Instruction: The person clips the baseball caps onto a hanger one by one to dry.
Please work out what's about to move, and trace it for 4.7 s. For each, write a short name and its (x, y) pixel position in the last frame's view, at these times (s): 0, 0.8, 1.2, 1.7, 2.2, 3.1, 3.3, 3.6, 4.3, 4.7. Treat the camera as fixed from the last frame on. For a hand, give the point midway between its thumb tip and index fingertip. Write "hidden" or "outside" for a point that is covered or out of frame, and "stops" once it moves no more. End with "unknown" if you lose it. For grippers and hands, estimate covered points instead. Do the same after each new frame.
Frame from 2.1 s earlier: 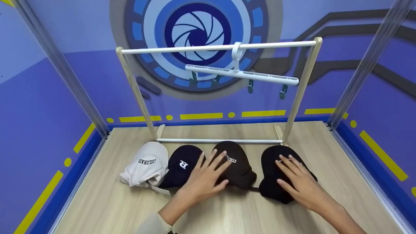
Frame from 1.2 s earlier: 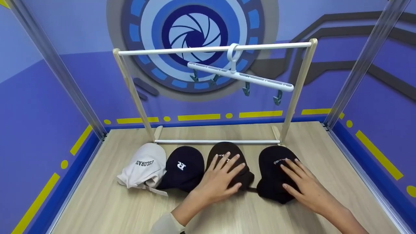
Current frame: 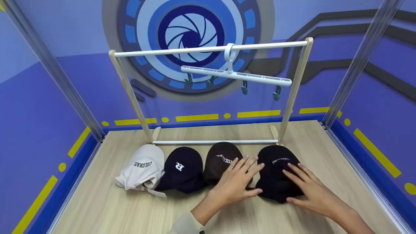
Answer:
left hand: (265, 179) (283, 183) (285, 183) (283, 185) (283, 186) (284, 185) (283, 183) (282, 182) (277, 175) (272, 170)
right hand: (286, 186) (292, 183) (293, 182) (294, 182) (294, 183) (296, 181) (296, 180) (296, 178) (296, 169) (296, 164)

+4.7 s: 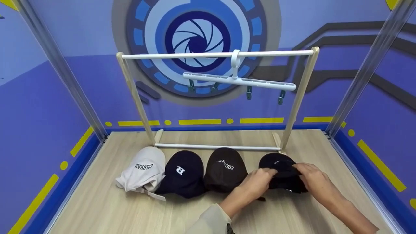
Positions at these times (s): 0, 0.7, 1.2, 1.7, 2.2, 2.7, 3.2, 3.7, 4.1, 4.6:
black baseball cap: (283, 173) (288, 169) (291, 159) (293, 153) (289, 149) (286, 148) (284, 141) (280, 137) (281, 136) (283, 135)
left hand: (274, 178) (267, 162) (270, 151) (275, 141) (275, 135) (276, 128) (276, 123) (273, 118) (279, 109) (286, 92)
right hand: (298, 173) (295, 159) (300, 148) (300, 137) (292, 130) (289, 127) (289, 120) (286, 114) (290, 112) (292, 112)

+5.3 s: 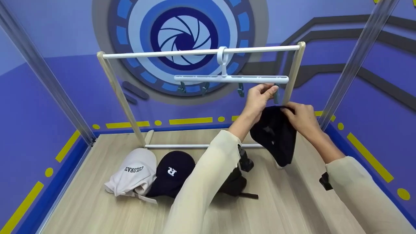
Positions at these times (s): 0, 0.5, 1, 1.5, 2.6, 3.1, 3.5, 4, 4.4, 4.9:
black baseball cap: (275, 133) (275, 133) (272, 135) (276, 134) (268, 137) (259, 138) (253, 137) stops
brown baseball cap: (234, 181) (234, 181) (234, 181) (234, 181) (234, 181) (234, 181) (234, 181) (234, 181) (234, 181) (210, 186)
left hand: (279, 89) (274, 93) (276, 95) (279, 95) (253, 122) (243, 139) (239, 145) (230, 158) (223, 169) (221, 180)
right hand: (284, 110) (283, 109) (281, 109) (282, 108) (276, 118) (270, 122) (267, 130) (251, 155) (236, 171) (230, 182)

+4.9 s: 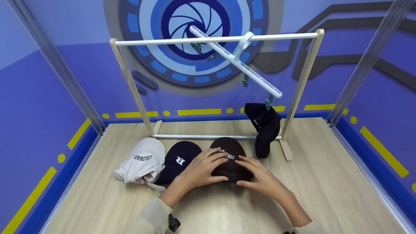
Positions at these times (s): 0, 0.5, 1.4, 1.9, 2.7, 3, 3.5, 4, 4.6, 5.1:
brown baseball cap: (228, 161) (230, 162) (233, 163) (236, 164) (242, 164) (247, 166) (250, 169) (251, 164) (252, 162) (253, 156)
left hand: (229, 169) (222, 170) (226, 171) (228, 168) (232, 160) (235, 157) (239, 152) (240, 146) (241, 143) (238, 138)
right hand: (238, 172) (232, 175) (233, 174) (237, 172) (245, 161) (246, 156) (248, 150) (248, 145) (245, 141) (248, 134)

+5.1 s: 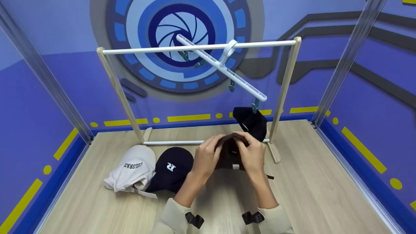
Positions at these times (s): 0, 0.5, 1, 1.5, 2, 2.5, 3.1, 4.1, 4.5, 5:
brown baseball cap: (229, 154) (231, 149) (230, 146) (231, 143) (229, 140) (232, 137) (234, 136) (231, 134) (229, 131) (228, 129)
left hand: (227, 141) (227, 135) (227, 131) (228, 128) (227, 124) (230, 120) (232, 117) (230, 112) (229, 108) (229, 106)
right hand: (236, 137) (238, 132) (238, 130) (238, 127) (235, 124) (238, 121) (240, 118) (236, 116) (235, 112) (233, 110)

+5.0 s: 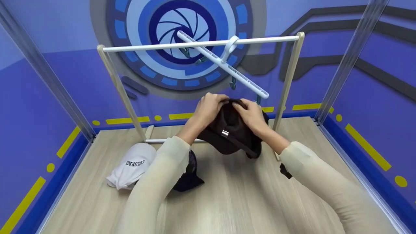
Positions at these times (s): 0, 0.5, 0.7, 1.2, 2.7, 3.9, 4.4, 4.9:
brown baseball cap: (230, 127) (231, 126) (231, 125) (233, 125) (237, 123) (238, 123) (240, 120) (241, 120)
left hand: (231, 103) (233, 101) (233, 100) (234, 101) (238, 81) stops
right hand: (234, 107) (236, 104) (237, 104) (238, 103) (241, 102) (244, 102) (247, 100) (247, 100)

